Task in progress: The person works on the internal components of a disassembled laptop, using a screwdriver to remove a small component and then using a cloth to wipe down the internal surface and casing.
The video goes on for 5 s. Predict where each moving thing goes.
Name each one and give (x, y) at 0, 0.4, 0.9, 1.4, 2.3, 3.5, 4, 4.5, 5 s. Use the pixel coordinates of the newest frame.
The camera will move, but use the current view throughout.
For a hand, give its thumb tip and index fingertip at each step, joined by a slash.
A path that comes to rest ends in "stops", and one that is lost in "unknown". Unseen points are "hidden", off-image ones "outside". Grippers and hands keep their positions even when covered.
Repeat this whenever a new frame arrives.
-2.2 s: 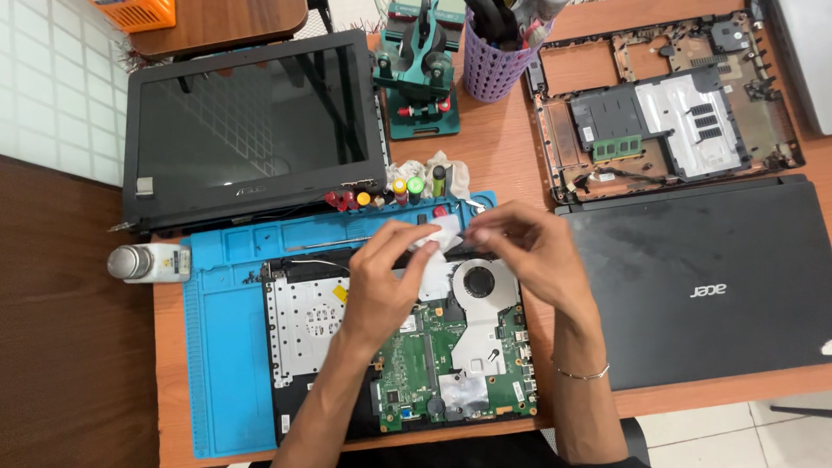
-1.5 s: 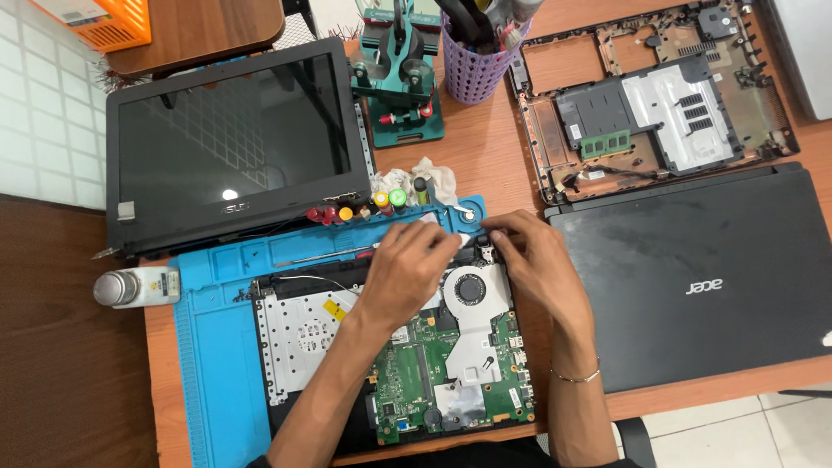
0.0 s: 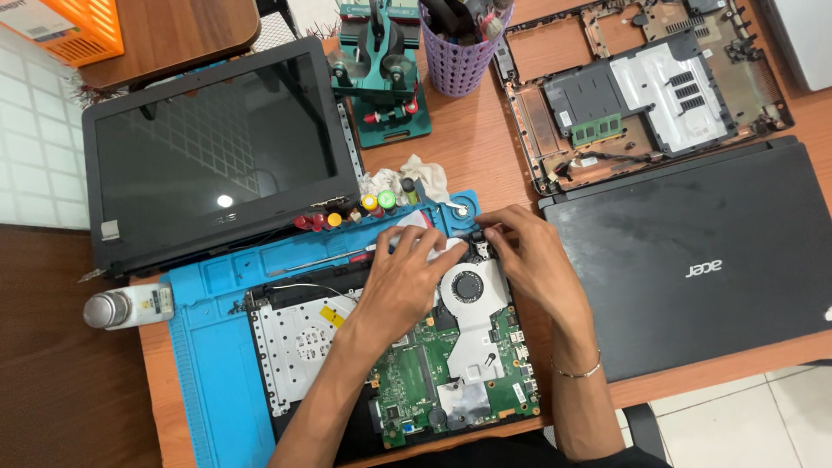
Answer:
white cleaning tissue: (419, 230) (412, 229) (419, 227) (411, 226) (405, 228) (405, 236) (408, 235) (436, 247) (439, 246)
left hand: (428, 274)/(459, 248) (440, 267)/(462, 239) (427, 269)/(451, 253) (428, 266)/(450, 252) (443, 272)/(460, 253) (431, 277)/(451, 240) (429, 282)/(457, 249) (448, 258)/(462, 241) (449, 263)/(463, 239)

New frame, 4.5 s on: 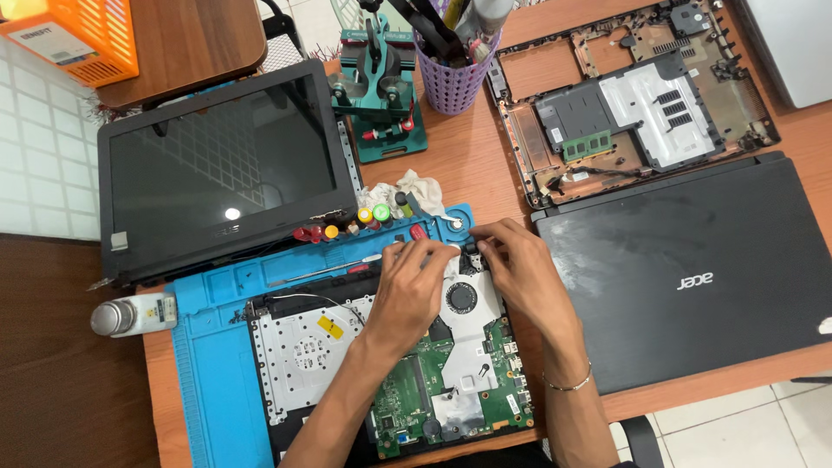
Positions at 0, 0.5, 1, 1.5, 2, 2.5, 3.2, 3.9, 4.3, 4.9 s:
white cleaning tissue: (429, 259) (433, 258) (438, 258) (441, 265) (439, 266) (396, 271) (416, 271) (415, 246) (398, 251) (397, 259)
left hand: (442, 269)/(455, 252) (442, 274)/(456, 251) (447, 281)/(456, 252) (433, 282)/(452, 260) (433, 285)/(455, 263) (393, 288)/(406, 277) (417, 288)/(423, 273) (425, 275)/(446, 256) (433, 286)/(441, 249) (424, 288)/(434, 251)

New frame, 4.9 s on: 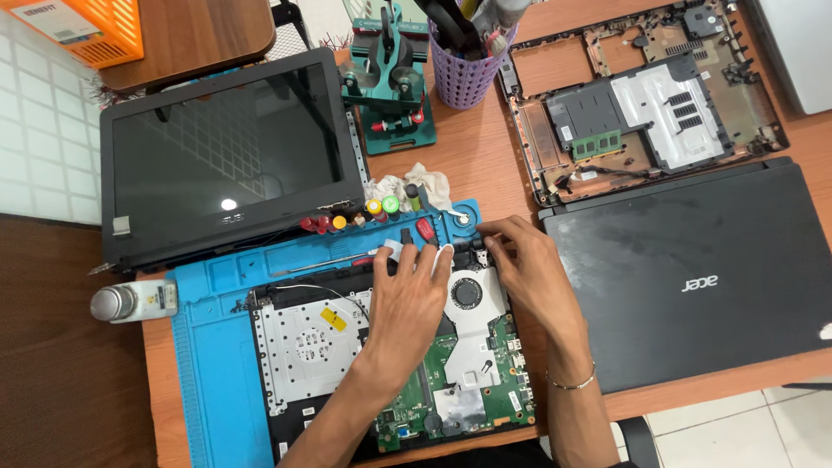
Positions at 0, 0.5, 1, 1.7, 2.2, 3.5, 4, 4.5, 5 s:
white cleaning tissue: (406, 252) (414, 270) (404, 263) (405, 269) (411, 273) (415, 274) (413, 276) (376, 272) (395, 284)
left hand: (432, 282)/(443, 245) (398, 289)/(418, 260) (413, 292)/(435, 255) (390, 293)/(420, 264) (394, 294)/(415, 258) (429, 295)/(421, 263) (426, 296)/(407, 266) (365, 282)/(363, 269) (383, 287)/(397, 270)

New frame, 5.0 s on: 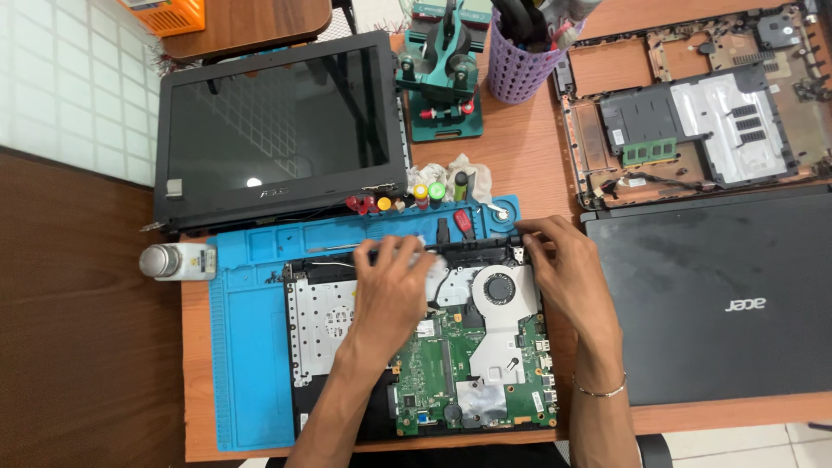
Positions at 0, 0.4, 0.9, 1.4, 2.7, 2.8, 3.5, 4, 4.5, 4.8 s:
white cleaning tissue: (429, 269) (433, 267) (423, 263) (440, 255) (447, 252) (446, 252) (447, 249) (438, 253) (422, 261) (430, 259)
left hand: (417, 271)/(433, 255) (429, 279)/(439, 265) (417, 272)/(425, 264) (437, 273)/(455, 258) (439, 272)/(461, 256) (439, 269)/(460, 255) (443, 264)/(460, 247) (433, 268)/(452, 247) (415, 281)/(431, 259) (432, 278)/(445, 253)

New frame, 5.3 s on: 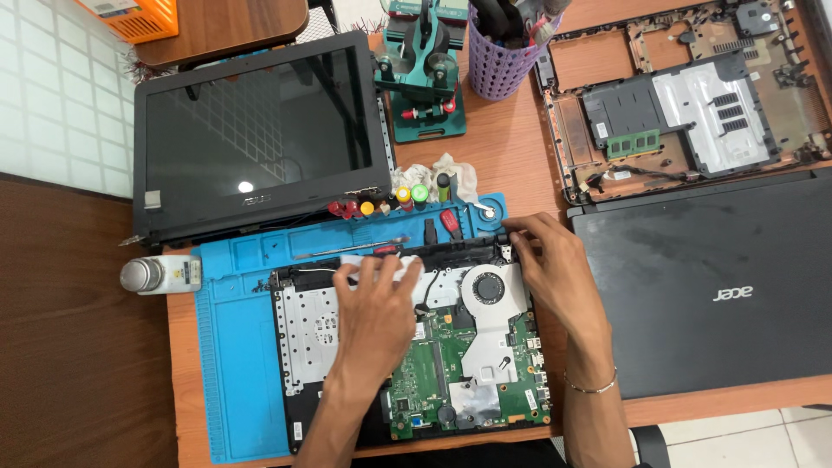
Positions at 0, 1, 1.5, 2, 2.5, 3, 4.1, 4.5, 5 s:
white cleaning tissue: (400, 269) (400, 266) (395, 268) (394, 268) (394, 271) (376, 282) (392, 272) (398, 272) (393, 277)
left hand: (400, 292)/(416, 263) (398, 287)/(413, 262) (392, 289)/(404, 264) (411, 292)/(407, 260) (421, 292)/(408, 259) (393, 303)/(390, 271) (414, 307)/(418, 272) (408, 304)/(416, 286) (404, 311)/(403, 295)
right hand: (512, 235)/(506, 224) (512, 236)/(504, 223) (473, 264)/(468, 243) (456, 281)/(456, 266) stops

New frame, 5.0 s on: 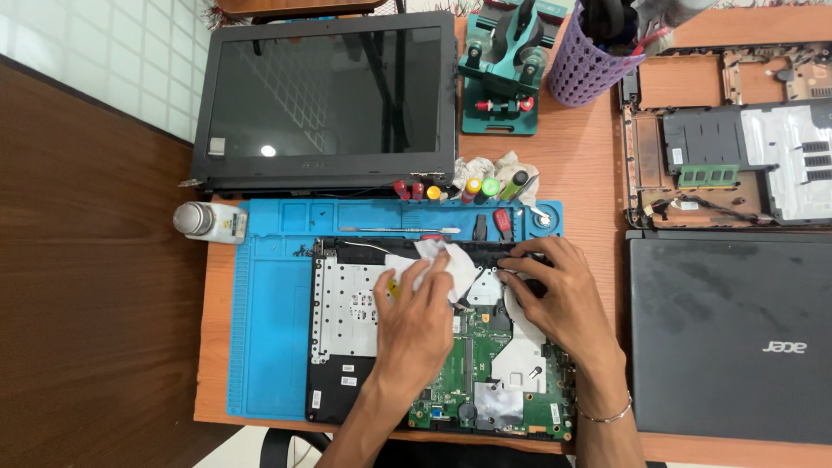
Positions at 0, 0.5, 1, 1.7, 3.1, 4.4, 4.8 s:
white cleaning tissue: (438, 265) (424, 254) (430, 249) (366, 276) (409, 258) stops
left hand: (443, 302)/(445, 286) (430, 285)/(418, 257) (446, 282)/(429, 260) (369, 273)/(364, 263) (409, 292)/(423, 261) (423, 300)/(429, 276) (418, 298)/(423, 275)

